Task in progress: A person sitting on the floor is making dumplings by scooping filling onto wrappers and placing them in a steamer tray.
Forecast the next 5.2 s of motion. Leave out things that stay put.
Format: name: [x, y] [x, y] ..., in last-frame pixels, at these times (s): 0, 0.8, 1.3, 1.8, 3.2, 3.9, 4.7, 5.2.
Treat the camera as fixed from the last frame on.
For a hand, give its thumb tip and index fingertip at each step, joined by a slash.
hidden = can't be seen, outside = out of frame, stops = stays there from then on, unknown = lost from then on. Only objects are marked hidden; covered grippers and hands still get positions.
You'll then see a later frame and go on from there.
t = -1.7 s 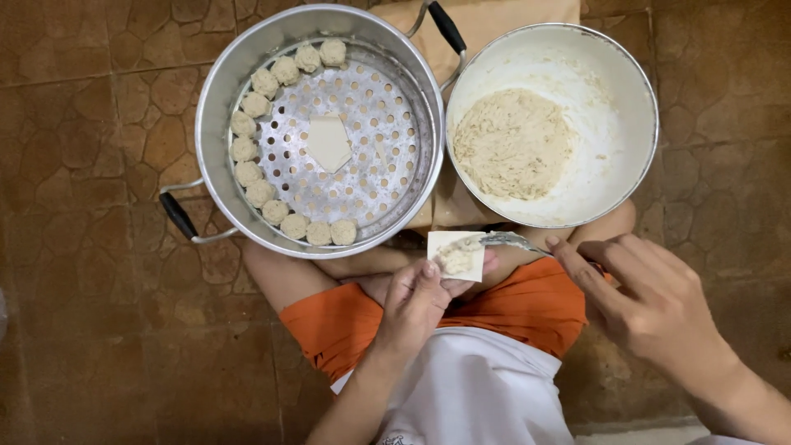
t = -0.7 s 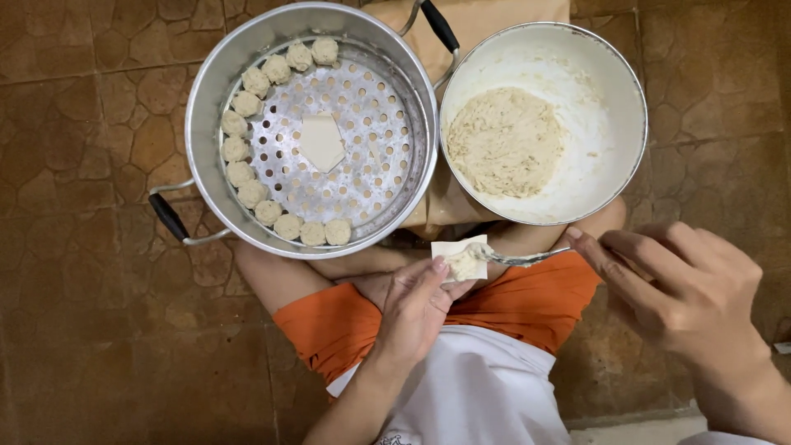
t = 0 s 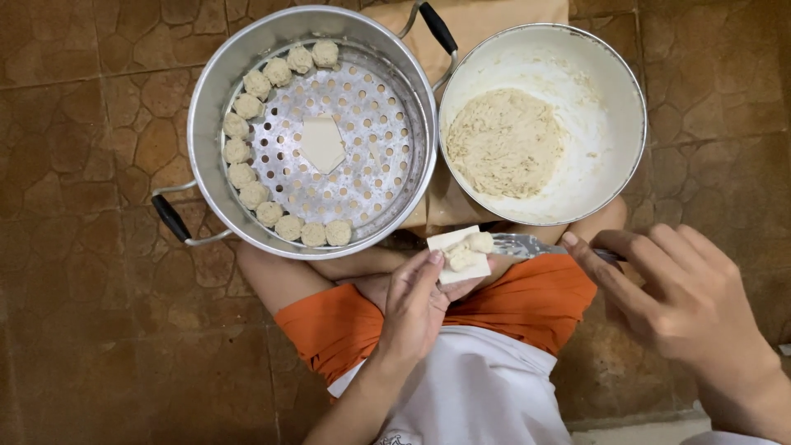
metal fork: [541, 248] [534, 255] [538, 262] [532, 264] [530, 254] [536, 255] stops
left hand: [440, 258]/[455, 250] [426, 257]/[453, 241] [437, 257]/[467, 247] [436, 261]/[479, 253] [446, 267]/[485, 258] [433, 261]/[472, 250] [434, 258]/[466, 236] [431, 250]/[463, 219]
right hand: [610, 252]/[568, 237] [590, 278]/[562, 254] [607, 267]/[575, 255] [574, 255]/[574, 254] [570, 263]/[579, 272] [598, 258]/[576, 254] [592, 245]/[586, 254] [588, 245]/[584, 254]

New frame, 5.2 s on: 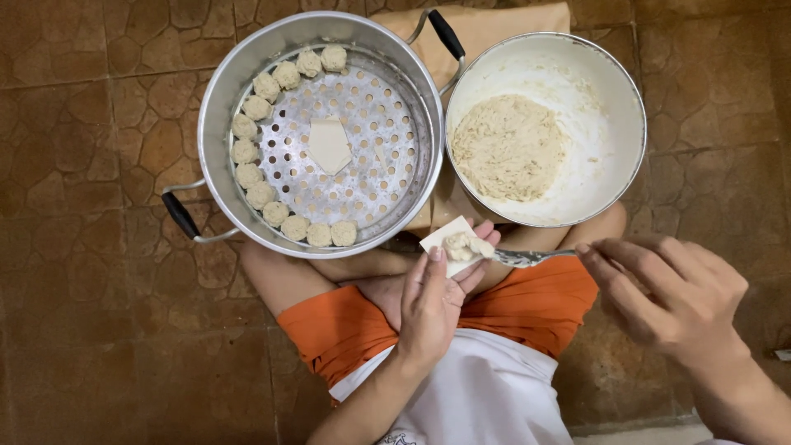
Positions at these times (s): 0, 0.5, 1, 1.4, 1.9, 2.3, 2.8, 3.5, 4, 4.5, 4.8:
metal fork: [543, 256] [551, 253] [551, 241] [544, 254] [549, 258] [550, 260] [547, 256] [539, 272] [538, 266] [555, 264] [553, 255]
square white wrapper with filling: [455, 246] [461, 254] [465, 258] [462, 260] [467, 263] [465, 262] [453, 247] [449, 249] [464, 252] [451, 250] [445, 246]
left hand: [438, 250]/[469, 221] [449, 257]/[479, 236] [455, 274]/[475, 277] [454, 268]/[483, 233] [454, 265]/[483, 239] [446, 261]/[470, 253] [433, 248]/[463, 223] [437, 255]/[456, 220] [448, 267]/[468, 222] [432, 255]/[457, 225] [428, 254]/[455, 227]
right hand: [593, 245]/[589, 254] [606, 254]/[594, 248] [594, 250]/[608, 268] [585, 263]/[579, 260] [597, 254]/[589, 248] [601, 247]/[602, 254] [590, 249]/[593, 257] [594, 266]/[586, 267] [578, 261]/[594, 268] [616, 260]/[598, 265] [605, 256]/[597, 264]

